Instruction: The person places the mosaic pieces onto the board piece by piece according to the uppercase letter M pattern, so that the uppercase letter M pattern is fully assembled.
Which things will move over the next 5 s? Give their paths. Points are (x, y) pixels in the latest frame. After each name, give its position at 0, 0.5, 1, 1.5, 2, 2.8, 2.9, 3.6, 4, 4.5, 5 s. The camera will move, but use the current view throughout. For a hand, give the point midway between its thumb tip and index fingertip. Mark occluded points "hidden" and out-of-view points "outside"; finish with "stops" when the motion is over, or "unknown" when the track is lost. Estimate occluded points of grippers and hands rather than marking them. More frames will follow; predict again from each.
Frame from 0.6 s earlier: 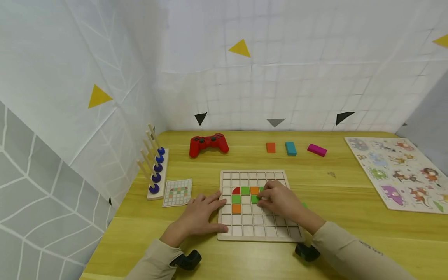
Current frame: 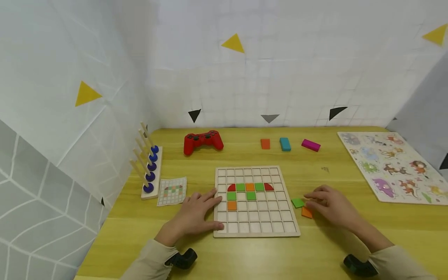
green square mosaic tile: (298, 203) (297, 203) (304, 196) (305, 195) (305, 195) (289, 193) (284, 193) (272, 195) stops
right hand: (309, 200) (306, 205) (313, 199) (312, 199) (311, 198) (297, 197) (292, 197) (281, 197) stops

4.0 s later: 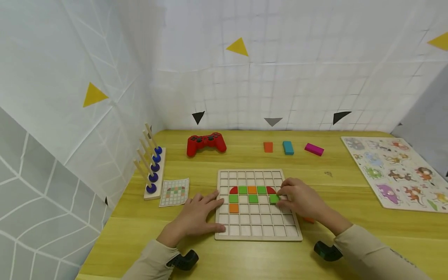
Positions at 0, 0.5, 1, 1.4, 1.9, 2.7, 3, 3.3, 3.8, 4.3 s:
orange square mosaic tile: (309, 219) (309, 219) (309, 219) (309, 219) (309, 219) (308, 216) (309, 217) (308, 215) (285, 206) (277, 208)
right hand: (282, 201) (282, 200) (282, 200) (281, 200) (285, 201) (310, 219) (315, 220) (313, 219) (292, 210) (285, 211)

